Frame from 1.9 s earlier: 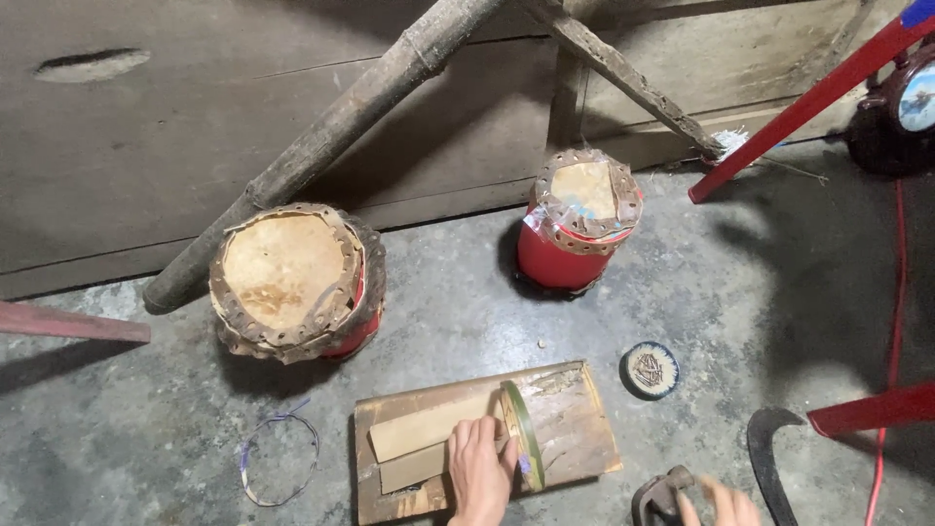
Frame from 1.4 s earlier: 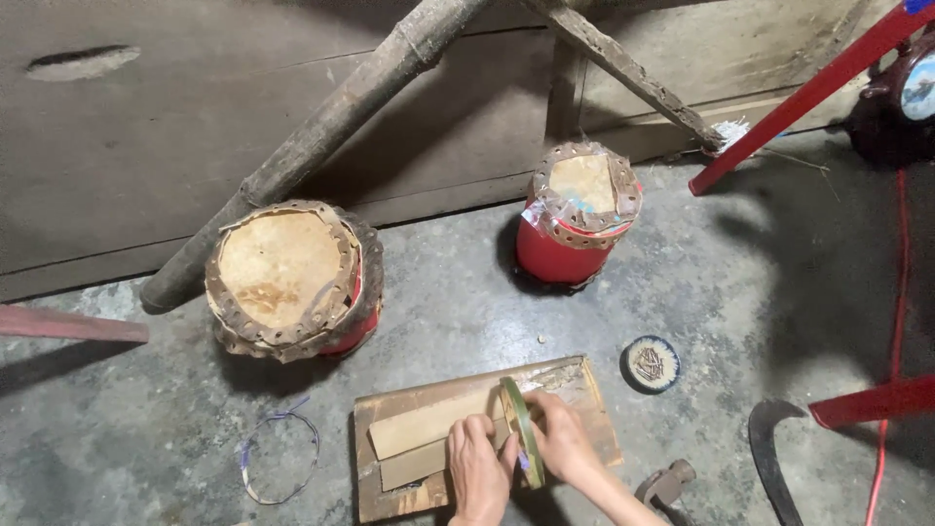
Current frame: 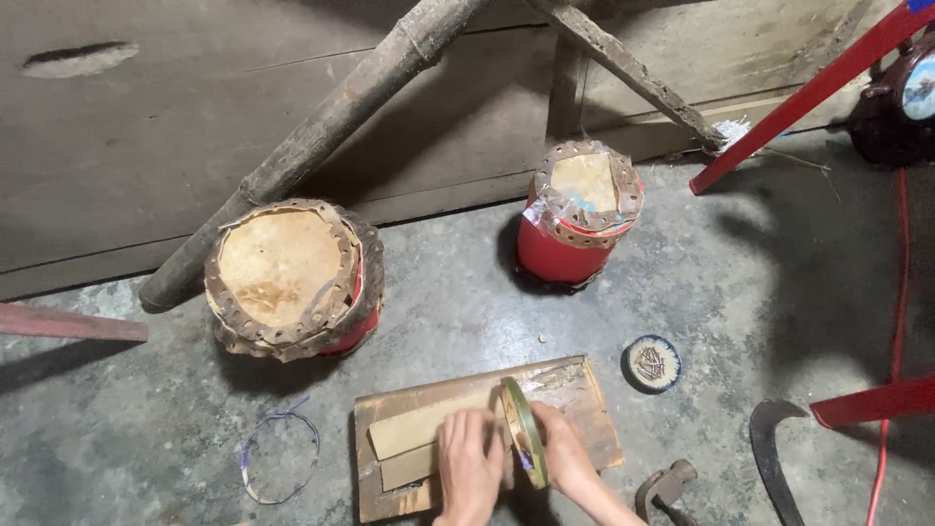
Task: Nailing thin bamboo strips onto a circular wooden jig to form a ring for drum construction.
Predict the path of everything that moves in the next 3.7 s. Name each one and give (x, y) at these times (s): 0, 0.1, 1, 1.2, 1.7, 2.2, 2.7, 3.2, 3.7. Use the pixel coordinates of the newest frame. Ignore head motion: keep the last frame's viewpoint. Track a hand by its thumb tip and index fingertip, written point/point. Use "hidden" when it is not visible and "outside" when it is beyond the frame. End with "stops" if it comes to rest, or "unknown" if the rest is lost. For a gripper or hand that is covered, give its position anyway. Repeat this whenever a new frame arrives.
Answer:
left hand: (498, 429)/(494, 423) (492, 420)/(478, 394) (501, 438)/(484, 382) (499, 439)/(484, 381) (498, 454)/(485, 383) (496, 451)/(485, 383) (506, 452)/(509, 435) (506, 462)/(512, 428) (507, 460)/(512, 425)
right hand: (529, 424)/(516, 408) (531, 434)/(522, 411) (519, 441)/(518, 412) stops

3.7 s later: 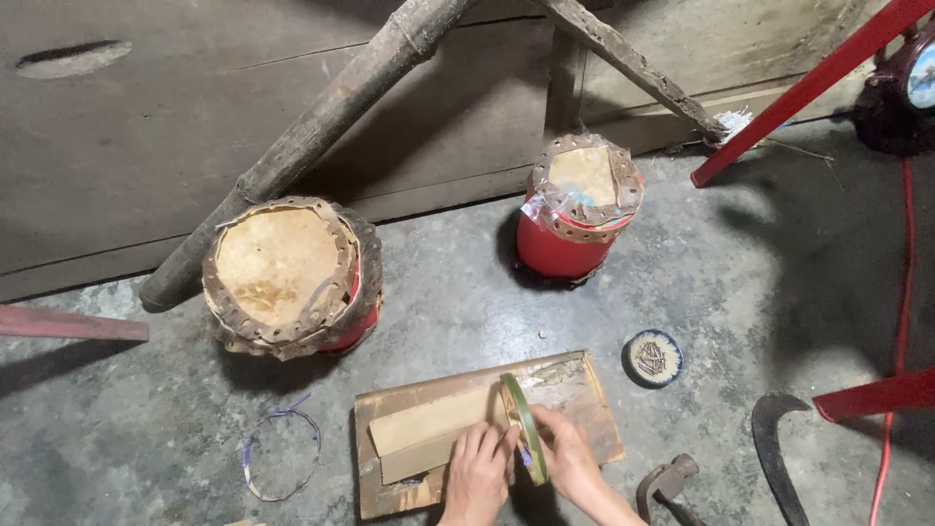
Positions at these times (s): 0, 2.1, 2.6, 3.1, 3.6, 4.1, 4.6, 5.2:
claw hammer: (671, 494) (671, 494) (667, 481) (662, 466) (578, 450) stops
left hand: (510, 459)/(514, 424) (506, 465)/(516, 427) (506, 468)/(517, 428) (504, 470)/(519, 428) (510, 469)/(512, 443) (511, 476)/(513, 431) stops
right hand: (522, 438)/(516, 412) (693, 500)/(708, 482) unknown

